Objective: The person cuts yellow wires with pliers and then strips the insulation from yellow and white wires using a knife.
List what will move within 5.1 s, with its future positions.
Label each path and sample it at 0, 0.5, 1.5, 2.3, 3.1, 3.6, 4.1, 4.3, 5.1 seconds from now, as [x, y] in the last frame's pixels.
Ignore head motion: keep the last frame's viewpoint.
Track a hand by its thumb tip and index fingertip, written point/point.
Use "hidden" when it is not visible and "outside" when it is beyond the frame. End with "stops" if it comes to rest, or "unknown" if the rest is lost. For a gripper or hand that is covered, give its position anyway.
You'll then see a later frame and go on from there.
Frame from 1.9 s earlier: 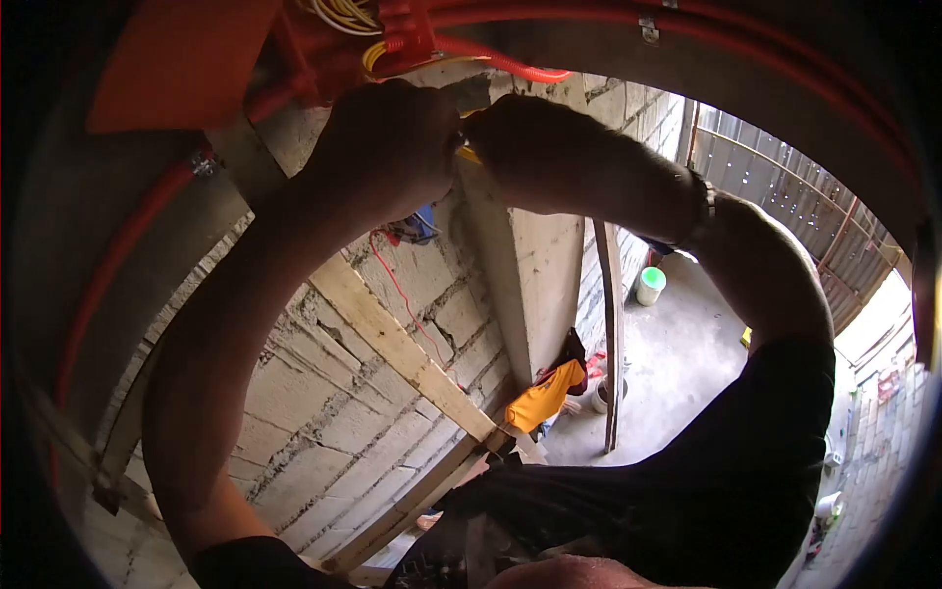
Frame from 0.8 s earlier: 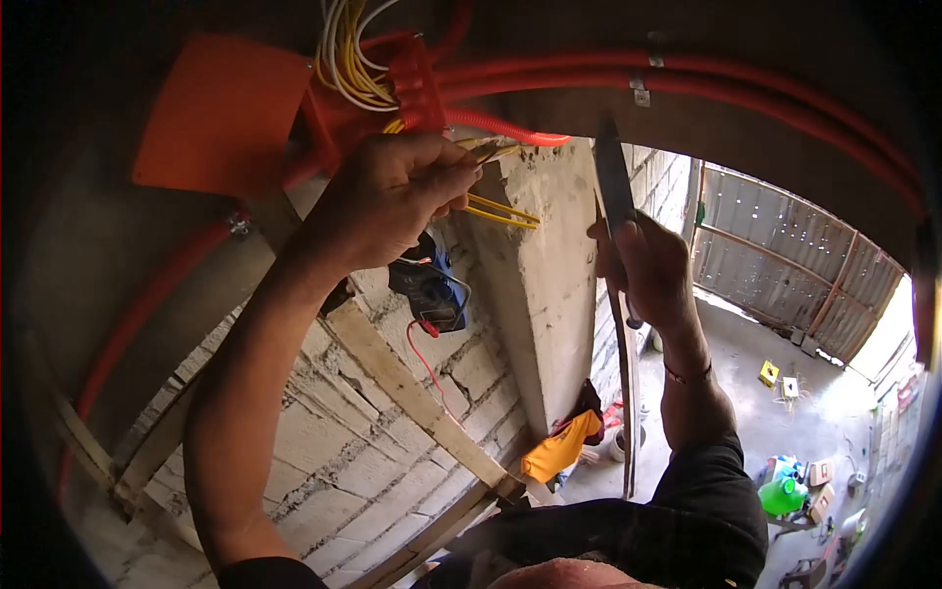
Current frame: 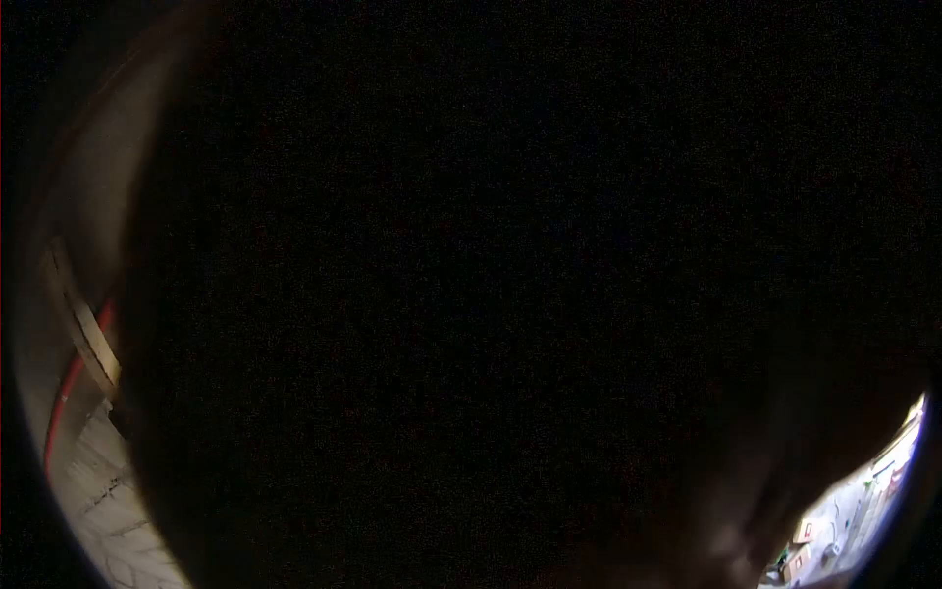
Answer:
knife with blue and white handle: hidden hidden [650, 258] [693, 220] [568, 115] [562, 114] [570, 120] [685, 190] [552, 111]
bunch of yellow and white wires: hidden hidden [575, 176] [562, 127] [552, 140] [547, 145] [549, 146] [552, 134] [541, 149]
right hand: [614, 345]/[615, 327] [624, 338]/[609, 347] [645, 252]/[615, 260] [693, 234]/[660, 221] [583, 143]/[582, 123] [574, 145]/[572, 126] [593, 145]/[588, 129] [673, 176]/[672, 174] [567, 141]/[572, 113]

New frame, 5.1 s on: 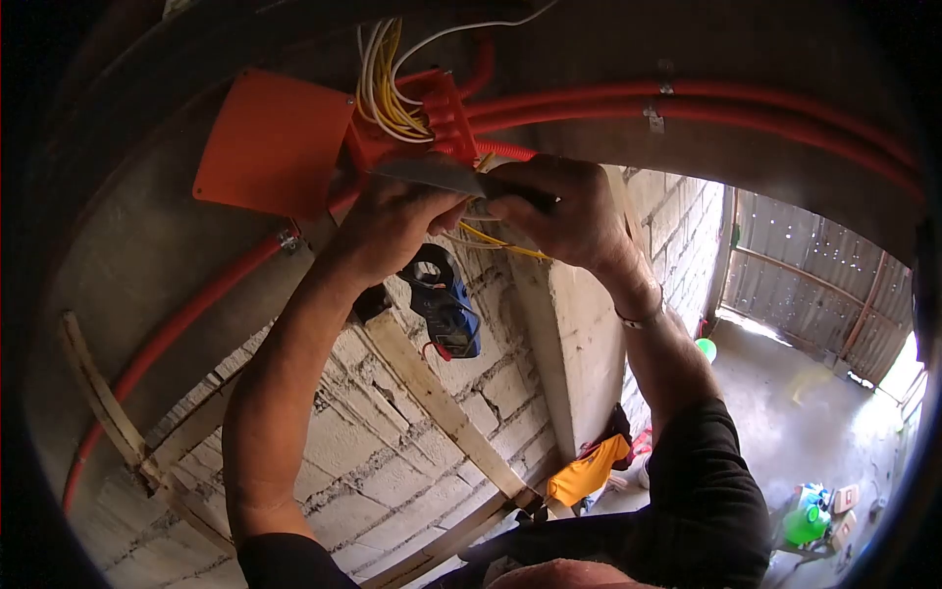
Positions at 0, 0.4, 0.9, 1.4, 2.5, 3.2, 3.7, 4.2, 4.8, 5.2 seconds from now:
knife with blue and white handle: [475, 183] [474, 183] [530, 191] [572, 285] [532, 322] [509, 286] [615, 275] [601, 268] [573, 275] [542, 256]
bunch of yellow and white wires: [468, 221] [465, 222] [480, 208] [490, 208] [481, 213] [459, 201] [498, 232] [506, 233] stops
left hand: [461, 183]/[457, 209] [462, 188]/[456, 214] [476, 199]/[481, 213] [491, 204]/[499, 212] [481, 222]/[476, 218] [470, 212]/[462, 209] [488, 247]/[478, 244] [501, 245]/[485, 243] [493, 245]/[479, 242] [493, 249]/[477, 245]
right hand: [492, 207]/[494, 180] [488, 207]/[491, 179] [558, 187]/[559, 175] [573, 256]/[546, 291] [524, 251]/[539, 274] [512, 202]/[528, 233] [605, 270]/[596, 283] [592, 271]/[601, 280] [553, 265]/[560, 264] [562, 271]/[552, 259]

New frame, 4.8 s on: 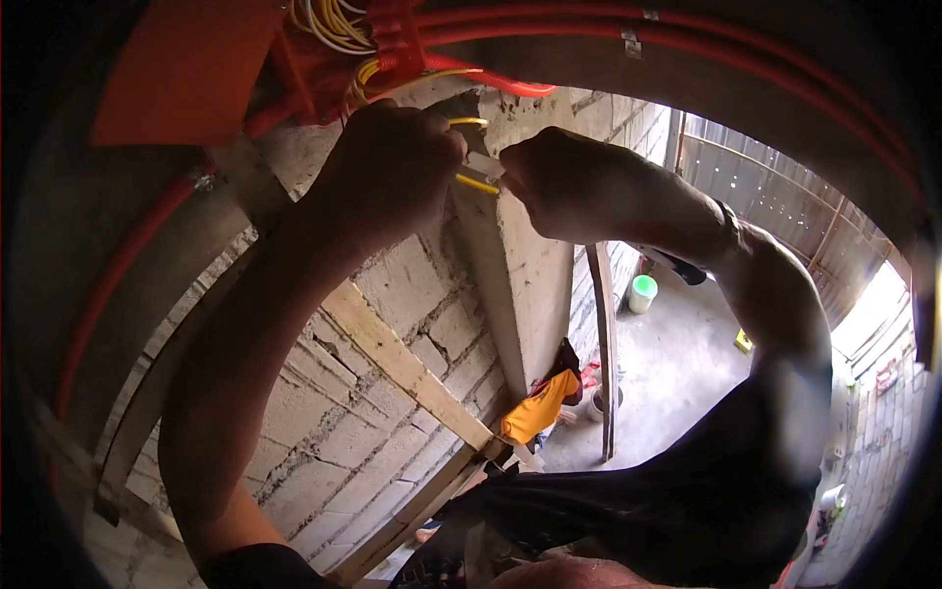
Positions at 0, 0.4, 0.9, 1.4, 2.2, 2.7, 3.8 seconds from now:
knife with blue and white handle: [545, 196] [506, 174] hidden hidden hidden [606, 192] [517, 81]
bunch of yellow and white wires: [461, 150] [462, 154] [455, 149] [442, 159] [459, 149] [436, 115] [432, 106]
left hand: [449, 161]/[432, 158] [448, 166]/[429, 162] [446, 166]/[427, 164] [428, 162]/[415, 161] [451, 167]/[441, 171] [430, 117]/[446, 94] [431, 105]/[425, 121]
right hand: [522, 184]/[528, 183] [531, 192]/[518, 179] [513, 189]/[509, 177] [490, 187]/[489, 180] [508, 189]/[506, 180] [605, 197]/[610, 205] [474, 82]/[471, 93]

